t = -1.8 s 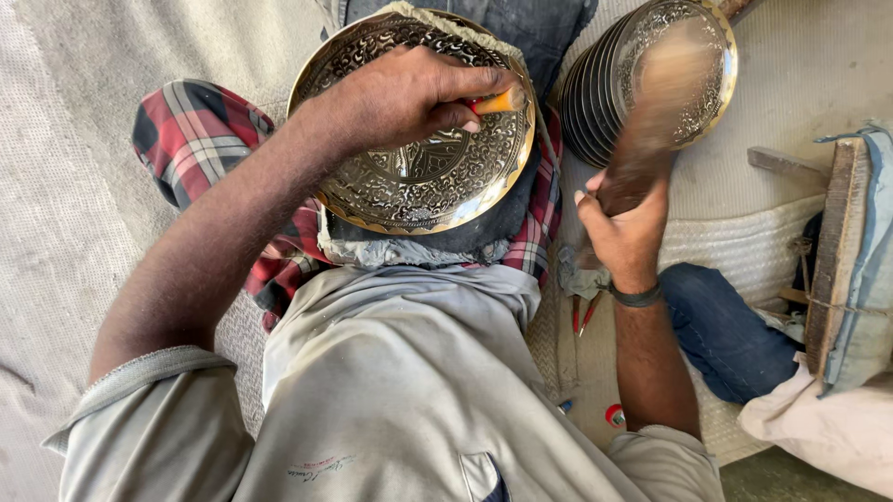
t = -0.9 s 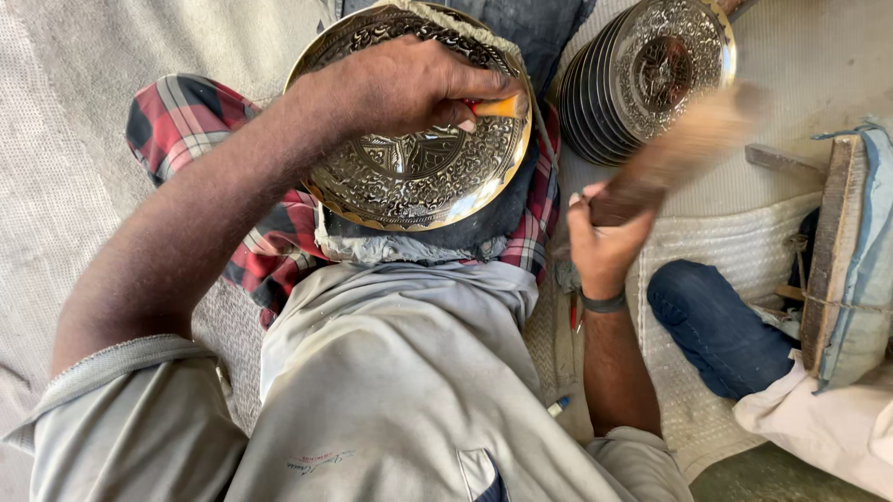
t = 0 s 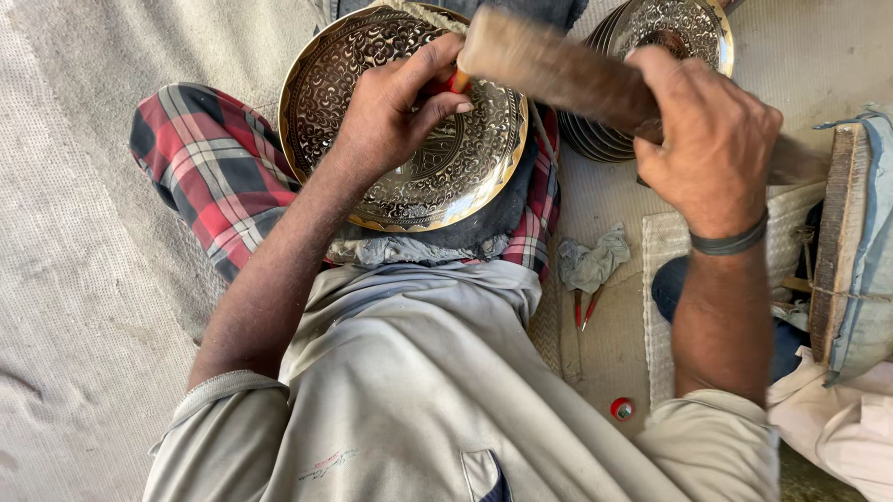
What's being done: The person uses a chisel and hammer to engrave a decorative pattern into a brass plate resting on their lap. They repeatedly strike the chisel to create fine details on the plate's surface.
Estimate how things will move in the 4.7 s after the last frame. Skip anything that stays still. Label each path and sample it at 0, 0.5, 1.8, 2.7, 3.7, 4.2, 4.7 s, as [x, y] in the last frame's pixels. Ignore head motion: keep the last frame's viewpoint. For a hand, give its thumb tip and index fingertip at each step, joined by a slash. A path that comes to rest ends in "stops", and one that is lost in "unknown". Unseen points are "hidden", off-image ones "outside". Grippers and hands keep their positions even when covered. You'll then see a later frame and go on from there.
orange and red handled chisel: [456, 81] [456, 75] [470, 80] [480, 94] [483, 93] [484, 101] [394, 63]
wooden striking stick: [628, 100] [652, 85] [653, 99] [628, 121] [611, 141] [616, 147] [586, 147]
left hand: [464, 102]/[461, 36] [465, 106]/[463, 39] [475, 106]/[495, 42] [471, 120]/[507, 65] [469, 118]/[509, 65] [474, 118]/[514, 70] [418, 80]/[373, 35]
right hand: [630, 110]/[656, 54] [625, 141]/[647, 70] [593, 152]/[633, 90] [574, 173]/[624, 129] [586, 175]/[628, 142] [579, 174]/[633, 136] [537, 200]/[586, 136]

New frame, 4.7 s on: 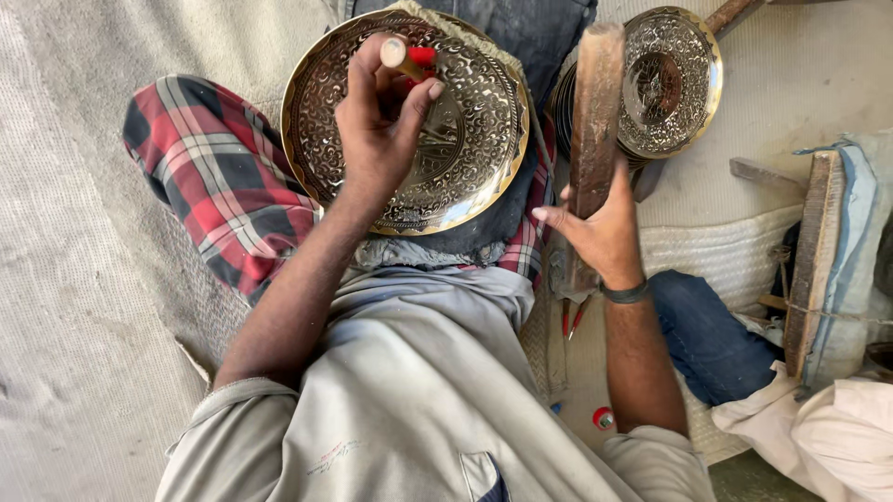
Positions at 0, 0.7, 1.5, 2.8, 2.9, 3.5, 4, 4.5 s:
orange and red handled chisel: [410, 63] [397, 62] [399, 73] [410, 70] [411, 70] [414, 74] [417, 83] [420, 92]
wooden striking stick: [590, 156] [566, 34] [562, 51] [659, 42] [607, 76] [594, 57] [616, 91] [590, 80]
left hand: [432, 82]/[392, 33] [421, 84]/[380, 46] [423, 88]/[392, 66] [430, 90]/[397, 49] [431, 92]/[402, 54] [433, 94]/[405, 52] [438, 96]/[413, 57] [445, 100]/[425, 55]
right hand: [540, 206]/[590, 146] [611, 71]/outside [590, 77]/outside [604, 84]/outside [621, 87]/outside [622, 102]/[619, 8] [635, 113]/[617, 38] [617, 117]/[605, 34]

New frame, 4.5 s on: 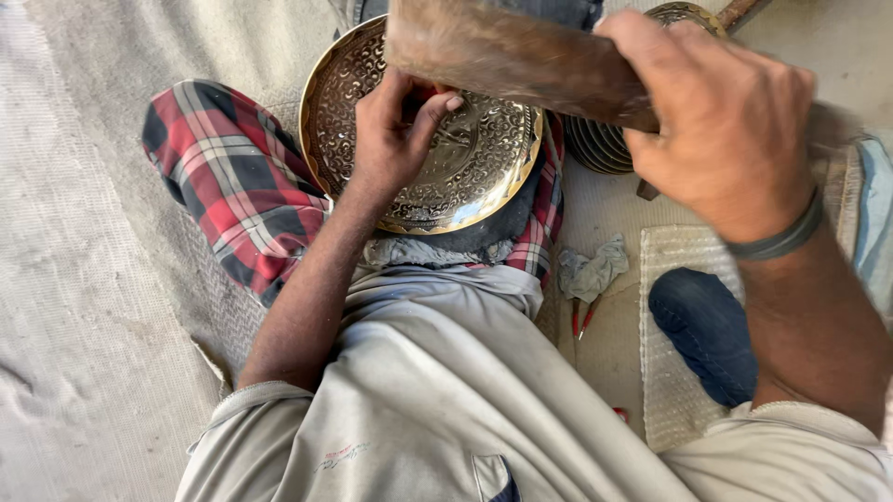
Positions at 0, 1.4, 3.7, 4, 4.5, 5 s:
orange and red handled chisel: [430, 88] [451, 76] [399, 60] [401, 63] [404, 68] [408, 74]
wooden striking stick: [607, 77] [650, 73] [635, 21] [593, 36] [597, 38] [569, 39]
left hand: [455, 96]/[435, 50] [463, 103]/[448, 40] [429, 79]/[386, 42] [429, 77]/[390, 46] [430, 81]/[377, 38] [434, 80]/[403, 60]
right hand: [633, 114]/[623, 30] [644, 114]/[670, 32] [636, 73]/outside [634, 87]/[641, 9] [641, 84]/[648, 11] [631, 77]/[632, 2]

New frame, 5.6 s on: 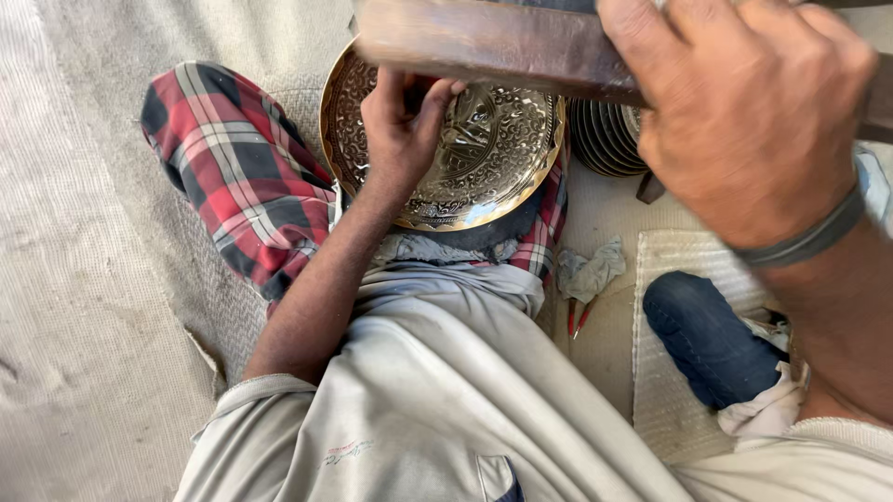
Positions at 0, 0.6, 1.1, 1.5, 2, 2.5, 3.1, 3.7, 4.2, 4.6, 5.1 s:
orange and red handled chisel: hidden hidden hidden [436, 55] [442, 72] [451, 134] [460, 197] [459, 86] [460, 65] stops
wooden striking stick: [614, 59] [623, 48] [630, 48] [656, 37] [623, 52] [616, 157] [658, 153] [674, 49] [681, 38] [697, 73] [675, 59]
left hand: [450, 77]/[419, 51] [452, 76]/[422, 36] [460, 72]/[433, 30] [458, 77]/[432, 39] [458, 78]/[436, 46] [462, 174]/[454, 163] [475, 216]/[461, 183] [479, 101]/[459, 69] [477, 80]/[457, 42] [477, 85]/[463, 59] [479, 88]/[469, 67]
right hand: [660, 101]/[648, 24] [648, 93]/[656, 6] [681, 76]/[643, 1] [678, 87]/[692, 34] [665, 92]/[656, 5] [656, 187]/[630, 101] [672, 204]/[694, 100] [701, 82]/outside [705, 65]/outside [687, 85]/outside [694, 91]/outside

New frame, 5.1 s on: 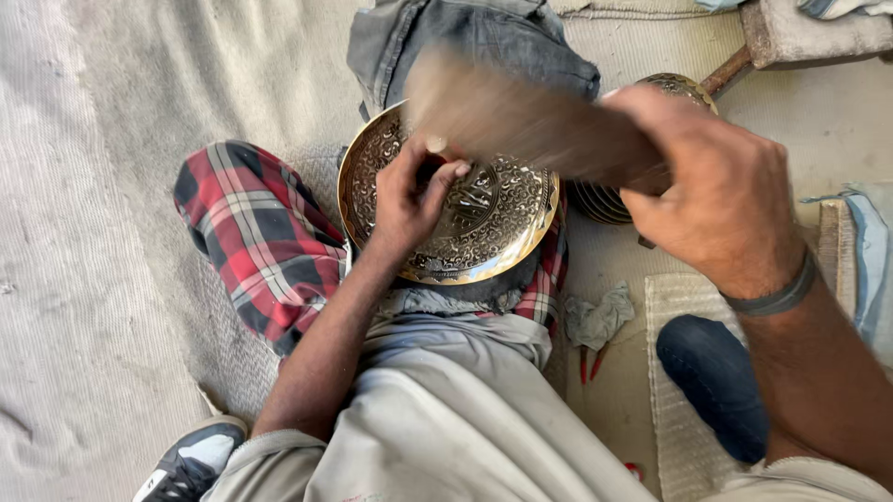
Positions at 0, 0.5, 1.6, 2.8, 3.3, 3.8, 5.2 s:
orange and red handled chisel: [444, 151] [447, 141] hidden [434, 126] [479, 124] [495, 125] [482, 111]
wooden striking stick: [600, 142] [605, 121] [629, 163] [607, 167] [724, 141] [635, 165] [592, 183]
left hand: [460, 162]/[450, 146] [457, 165]/[440, 131] [460, 170]/[453, 150] [461, 144]/[439, 101] [482, 151]/[482, 96] [493, 157]/[508, 101] [487, 153]/[495, 92]
right hand: [624, 164]/[621, 96] [624, 165]/[614, 107] [636, 168]/[619, 108] [597, 210]/[634, 149] [633, 178]/[675, 130] [636, 193]/[663, 140] [567, 227]/[606, 178]

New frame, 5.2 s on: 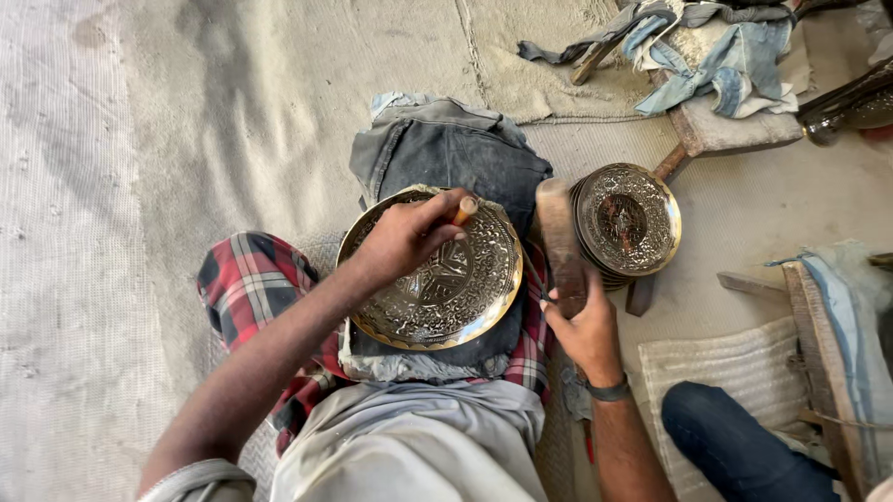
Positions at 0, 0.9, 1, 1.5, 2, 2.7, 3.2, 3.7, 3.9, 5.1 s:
orange and red handled chisel: [460, 213] [452, 215] [452, 215] [455, 217] [449, 223] [448, 224] [446, 234] [447, 233] [447, 232] [465, 221]
wooden striking stick: [565, 265] [580, 218] [581, 230] [583, 215] [568, 237] [602, 203] [568, 247] [578, 245] [571, 249] [613, 227]
left hand: [467, 245]/[469, 199] [454, 239]/[458, 198] [454, 239]/[455, 195] [456, 242]/[456, 199] [455, 241]/[450, 196] [453, 249]/[445, 206] [451, 255]/[448, 212] [449, 252]/[446, 211] [449, 254]/[445, 213] [467, 244]/[467, 198]
right hand: [549, 305]/[577, 260] [586, 257]/[586, 207] [590, 251]/[598, 197] [584, 266]/[588, 211] [579, 260]/[582, 205] [592, 261]/[596, 198] [579, 273]/[578, 213] [574, 271]/[582, 214] [579, 273]/[589, 221] [596, 270]/[604, 210]

